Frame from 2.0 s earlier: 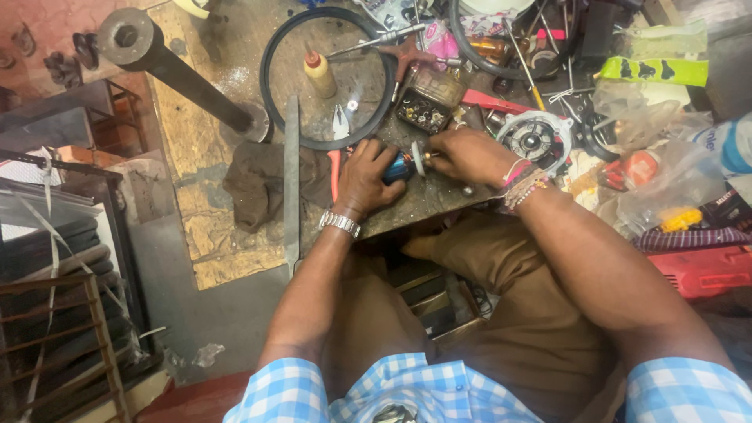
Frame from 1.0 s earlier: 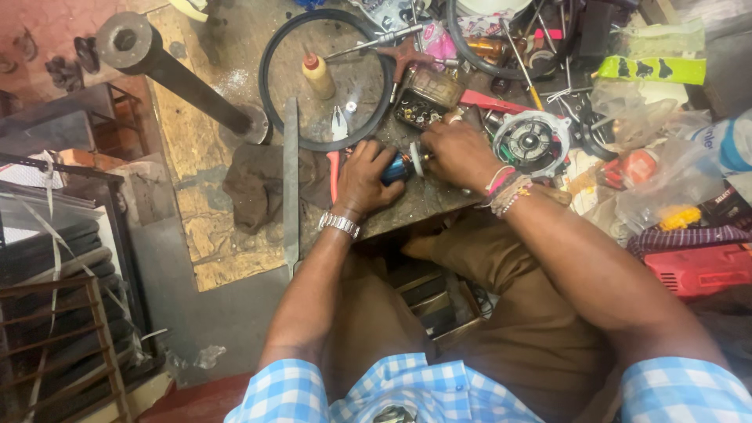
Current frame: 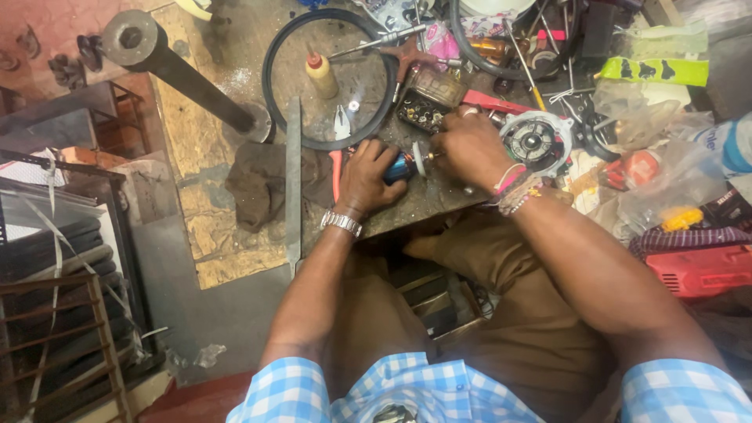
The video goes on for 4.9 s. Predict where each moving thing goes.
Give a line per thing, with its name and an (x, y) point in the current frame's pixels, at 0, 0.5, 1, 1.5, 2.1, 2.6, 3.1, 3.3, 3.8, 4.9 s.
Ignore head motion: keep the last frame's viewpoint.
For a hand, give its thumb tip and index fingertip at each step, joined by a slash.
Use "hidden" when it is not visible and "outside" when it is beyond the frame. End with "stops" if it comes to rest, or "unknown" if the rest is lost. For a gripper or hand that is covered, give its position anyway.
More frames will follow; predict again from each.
long flat metal file: (294, 183) (294, 183) (294, 183) (294, 183) (294, 183) (294, 183) (294, 183) (294, 183) (299, 178) (476, 200)
small brass bushing: (432, 155) (441, 153) (450, 151) (449, 145) hidden hidden (455, 144) stops
right hand: (441, 165)/(438, 147) (442, 168)/(438, 153) (458, 161)/(449, 145) (459, 151)/(451, 138) (455, 155)/(434, 148) (451, 155)/(431, 151) (446, 180)/(432, 170) (341, 241)/(336, 226) (286, 225)/(294, 191) (481, 253)/(488, 212)

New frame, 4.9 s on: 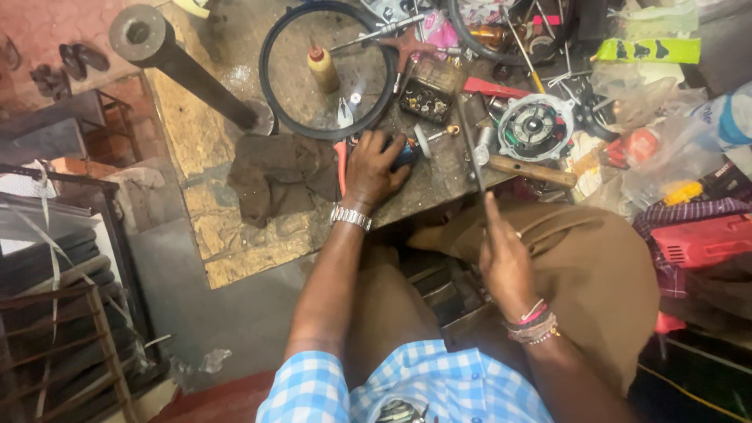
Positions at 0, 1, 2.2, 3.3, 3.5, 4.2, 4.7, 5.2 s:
long flat metal file: (479, 182) (454, 190) (474, 196) (460, 202) (450, 179) (451, 185) (464, 198) (456, 200)
right hand: (487, 235)/(493, 193) (469, 241)/(465, 197) (482, 255)/(485, 215) (471, 252)/(471, 209) (462, 234)/(460, 189) (462, 238)/(462, 197) (474, 246)/(475, 209) (466, 247)/(467, 206)

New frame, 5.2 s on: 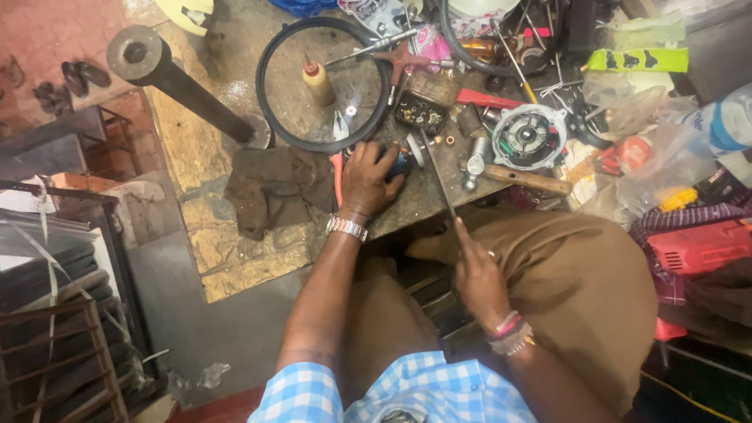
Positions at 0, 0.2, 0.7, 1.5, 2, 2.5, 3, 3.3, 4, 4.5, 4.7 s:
long flat metal file: (451, 210) (459, 210) (448, 208) (451, 206) (454, 212) (462, 205) (448, 200) (457, 209) (466, 203) (442, 193) (461, 214)
right hand: (462, 256)/(462, 216) (468, 259)/(469, 225) (456, 250)/(457, 215) (461, 252)/(460, 212) (462, 259)/(462, 221) (470, 260)/(472, 222) (456, 247)/(455, 205) (466, 260)/(467, 222) (474, 256)/(476, 219) (451, 240)/(450, 201) (466, 256)/(467, 218)

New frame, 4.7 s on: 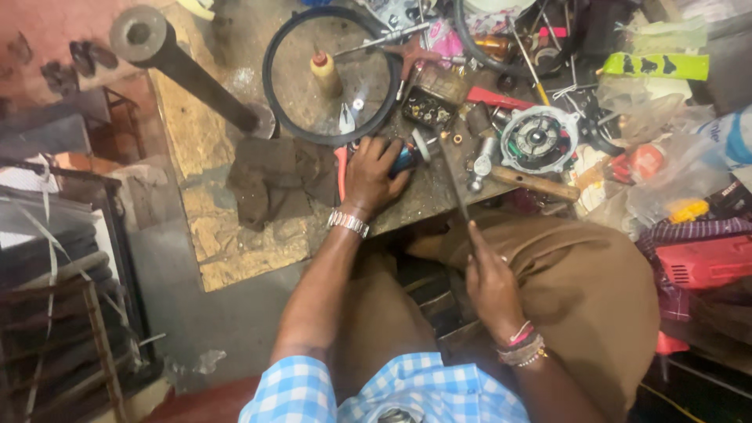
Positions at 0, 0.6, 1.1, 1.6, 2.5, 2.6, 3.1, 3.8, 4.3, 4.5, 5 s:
long flat metal file: (466, 215) (453, 197) (391, 202) (294, 167) (288, 160) stops
right hand: (470, 257)/(473, 219) (462, 249)/(461, 206) (408, 244)/(409, 203) (288, 198)/(301, 172) (477, 103)/(477, 94) (476, 112)/(477, 92) (454, 151)/(440, 144) (469, 129)/(457, 115) (438, 151)/(434, 140) (433, 150)/(430, 141) (429, 149)/(425, 143)

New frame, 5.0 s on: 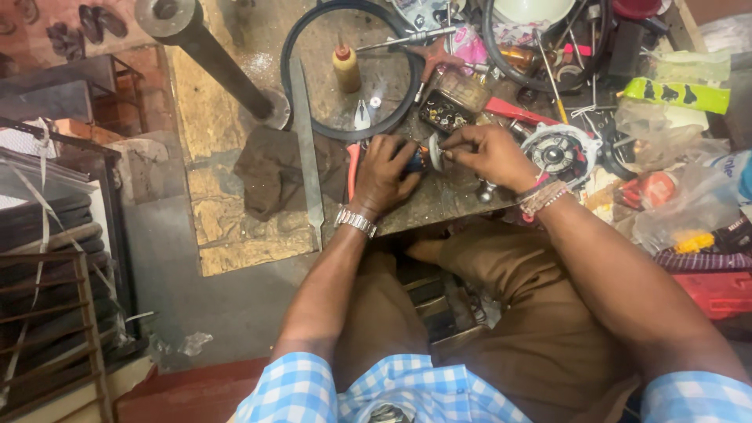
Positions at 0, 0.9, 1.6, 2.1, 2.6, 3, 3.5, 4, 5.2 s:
small brass bushing: (472, 145) (472, 145) (472, 145) (472, 145) (472, 145) (472, 145) (472, 145) (472, 145) (448, 158)
right hand: (449, 153)/(445, 145) (449, 148)/(454, 160) (456, 157)/(452, 144) (452, 148)/(458, 146) (454, 144)/(459, 138) (479, 131)/(481, 121) (456, 160)/(453, 147) (484, 157)/(498, 147) (453, 163)/(448, 150)

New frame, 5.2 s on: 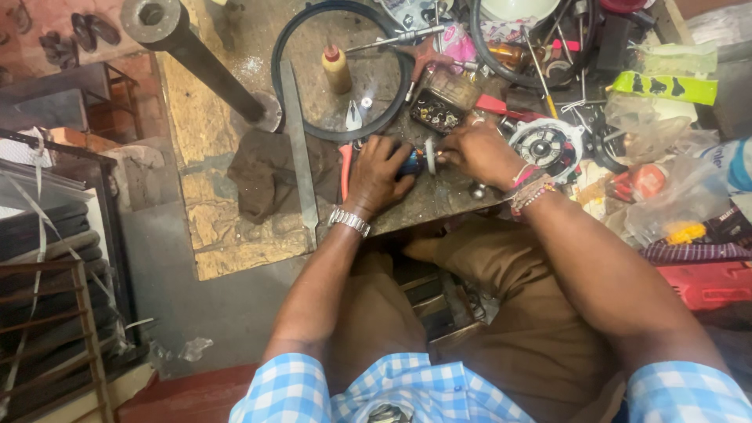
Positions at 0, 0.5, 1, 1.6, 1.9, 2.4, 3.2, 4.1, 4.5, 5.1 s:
small brass bushing: (442, 157) (438, 156) (438, 156) (439, 156) (440, 155) (448, 150) (460, 143) (460, 144) (460, 144) (437, 150)
right hand: (446, 162)/(441, 150) (443, 166)/(440, 152) (442, 172)/(441, 150) (442, 165)/(449, 153) (443, 165)/(447, 154) (441, 165)/(442, 151) (487, 140)/(488, 140) (464, 146)/(470, 127) (471, 151)/(465, 139) (446, 162)/(441, 147)

